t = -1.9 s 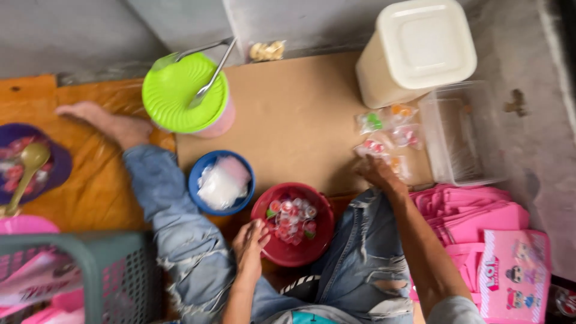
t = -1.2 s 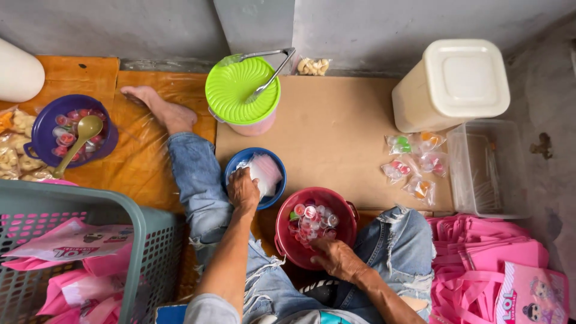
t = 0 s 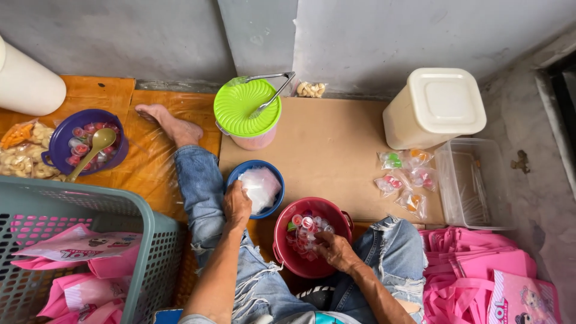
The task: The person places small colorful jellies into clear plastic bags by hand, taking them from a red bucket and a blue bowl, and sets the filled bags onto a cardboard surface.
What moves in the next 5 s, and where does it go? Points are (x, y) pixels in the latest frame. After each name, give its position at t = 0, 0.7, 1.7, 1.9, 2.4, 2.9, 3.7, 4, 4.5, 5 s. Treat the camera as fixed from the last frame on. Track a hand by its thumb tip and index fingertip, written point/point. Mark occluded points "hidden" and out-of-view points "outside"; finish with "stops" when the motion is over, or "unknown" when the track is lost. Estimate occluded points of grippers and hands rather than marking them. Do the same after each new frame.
clear plastic bag: (252, 186) (282, 204) (315, 237) (323, 236) (256, 235) (262, 230) (273, 229) (270, 226) (269, 227) (278, 223)
left hand: (245, 192)/(242, 185) (275, 210)/(277, 203) (318, 261)/(320, 256) (325, 262)/(316, 254) (270, 227)/(278, 224) (279, 227)/(281, 225) (293, 229)/(290, 229) (289, 224)/(291, 224) (284, 221)/(289, 222) (292, 222)/(295, 221)
right hand: (318, 250)/(317, 238) (316, 230)/(319, 222) (329, 257)/(332, 241) (342, 246)/(338, 236) (329, 230)/(328, 225) (327, 238)/(330, 231) (292, 247)/(299, 237) (310, 233)/(307, 231) (313, 259)/(313, 250) (302, 239)/(300, 228)

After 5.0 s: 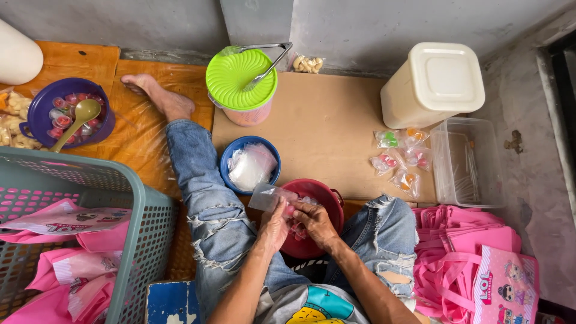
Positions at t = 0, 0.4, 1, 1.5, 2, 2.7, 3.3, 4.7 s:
clear plastic bag: (270, 198) (279, 197) (292, 204) (278, 203) (277, 201) (279, 203) (279, 201) (275, 197)
red jelly cup: (290, 206) (283, 193) (282, 196) (266, 200) (265, 201) (265, 201) (267, 198) (263, 196)
green jelly cup: (316, 232) (316, 232) (316, 232) (316, 232) (310, 221) (300, 199) (284, 198) (280, 195)
left hand: (284, 197)/(287, 197) (295, 203)/(296, 199) (277, 199)/(274, 190) (279, 201)/(267, 197) (285, 202)/(267, 197) (286, 201)/(270, 197) (289, 201)/(271, 194) (288, 199)/(270, 192)
right hand: (294, 213)/(292, 203) (296, 206)/(294, 203) (299, 211)/(295, 221) (309, 215)/(312, 208) (312, 223)/(317, 220) (297, 204)/(307, 202) (295, 200)/(296, 197) (291, 208)/(292, 200)

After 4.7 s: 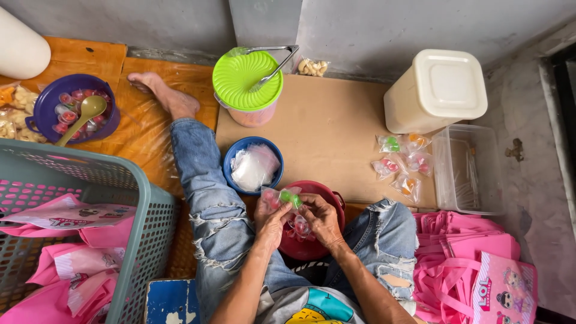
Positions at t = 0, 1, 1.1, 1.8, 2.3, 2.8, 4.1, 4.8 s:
clear plastic bag: (282, 199) (310, 225) (309, 223) (311, 222) (313, 225) (312, 226) (317, 223) (321, 221)
green jelly cup: (287, 197) (313, 230) (311, 225) (311, 223) (313, 227) (312, 230) (319, 226) (321, 221)
left hand: (295, 202)/(277, 194) (309, 219)/(309, 216) (306, 216)/(306, 216) (304, 213)/(308, 213) (308, 216)/(310, 216) (309, 218)/(311, 218) (305, 215)/(306, 216) (301, 209)/(302, 214)
right hand: (298, 210)/(299, 202) (321, 214)/(327, 207) (324, 211)/(329, 204) (323, 213)/(332, 207) (320, 214)/(331, 209) (317, 216)/(328, 208) (331, 213)/(339, 209) (320, 221)/(317, 215)

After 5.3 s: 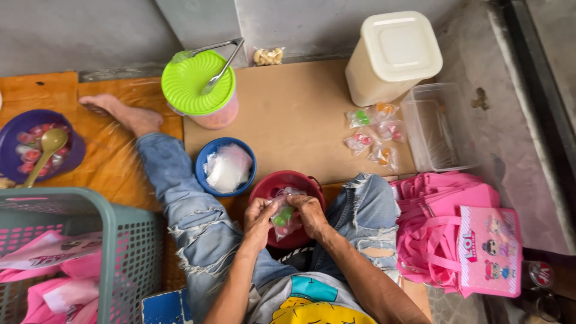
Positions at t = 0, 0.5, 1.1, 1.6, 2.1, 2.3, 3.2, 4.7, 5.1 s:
clear plastic bag: (285, 215) (281, 219) (283, 216) (376, 156) stops
clear plastic bag: hidden hidden hidden hidden hidden hidden (232, 170) (237, 210) (238, 209)
green jelly cup: (284, 216) (279, 219) (284, 217) (377, 154) stops
left hand: (275, 202)/(271, 204) (280, 203)/(266, 198) (273, 199)/(264, 197) (248, 195)/(246, 193) (214, 188)/(214, 185) (209, 187)/(208, 186) (229, 185)/(235, 190) (245, 202)/(242, 208) (247, 202)/(245, 207)
right hand: (290, 198)/(287, 202) (283, 204)/(284, 210) (291, 197)/(288, 205) (363, 168)/(359, 165) (268, 180)/(269, 175) (233, 160)/(234, 153) (238, 174)/(240, 180) (279, 228)/(278, 220) (271, 203)/(272, 200)

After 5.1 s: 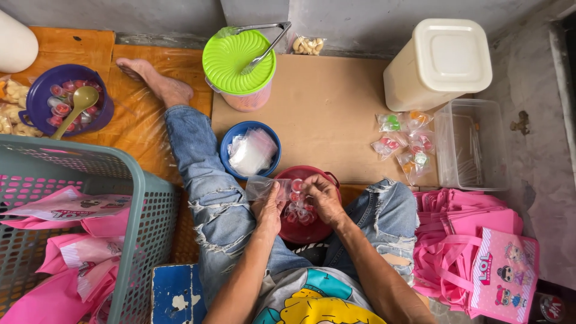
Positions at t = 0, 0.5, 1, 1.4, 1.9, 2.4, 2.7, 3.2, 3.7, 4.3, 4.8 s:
red jelly cup: (298, 186) (293, 190) (296, 189) (296, 192) (271, 185) (269, 186) (272, 184) (274, 182) (265, 183) (264, 185) (268, 182)
purple jelly cup: hidden hidden hidden hidden hidden hidden hidden hidden hidden (302, 176) (290, 181)
left hand: (277, 183)/(273, 188) (289, 186)/(281, 184) (281, 182)/(275, 183) (292, 185)/(283, 181) (280, 182)/(274, 181) (280, 182)/(270, 180) (284, 181)/(273, 178) (291, 183)/(278, 178) (286, 181)/(272, 178) (281, 180)/(268, 179) (284, 181)/(274, 179)
right hand: (303, 187)/(304, 185) (291, 187)/(292, 185) (296, 189)/(296, 185) (297, 188)/(293, 185) (297, 191)/(296, 191) (297, 216)/(293, 215) (307, 182)/(305, 185) (291, 189)/(290, 193) (294, 211)/(294, 208) (301, 183)/(302, 172) (287, 186)/(292, 177)

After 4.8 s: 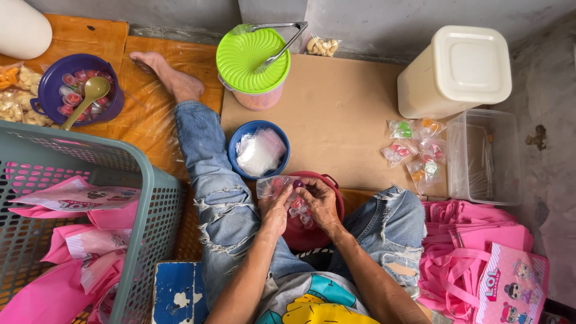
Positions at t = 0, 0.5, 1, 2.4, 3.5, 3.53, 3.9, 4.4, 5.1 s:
clear plastic bag: (276, 187) (281, 186) (279, 184) (278, 186) (298, 196) (298, 195) (301, 191) (303, 193) (308, 215)
red jelly cup: (275, 184) (279, 181) (269, 182) (266, 183) (283, 192) (284, 191) (288, 188) (289, 189) (301, 224)
purple jelly cup: (298, 184) (296, 185) (298, 184) (297, 187) (311, 196) (312, 196) (313, 193) (310, 197) (317, 214)
left hand: (292, 184)/(281, 181) (288, 184)/(282, 180) (287, 184)/(281, 179) (291, 184)/(278, 176) (300, 194)/(293, 190) (297, 192)/(291, 188) (296, 190)/(292, 187) (304, 195)/(297, 190) (313, 209)/(309, 200)
right hand: (295, 190)/(300, 181) (297, 188)/(299, 180) (299, 190)/(290, 187) (294, 195)/(298, 183) (306, 202)/(306, 195) (309, 200)/(308, 194) (309, 201)/(314, 197) (320, 201)/(317, 205) (323, 195)/(317, 192)

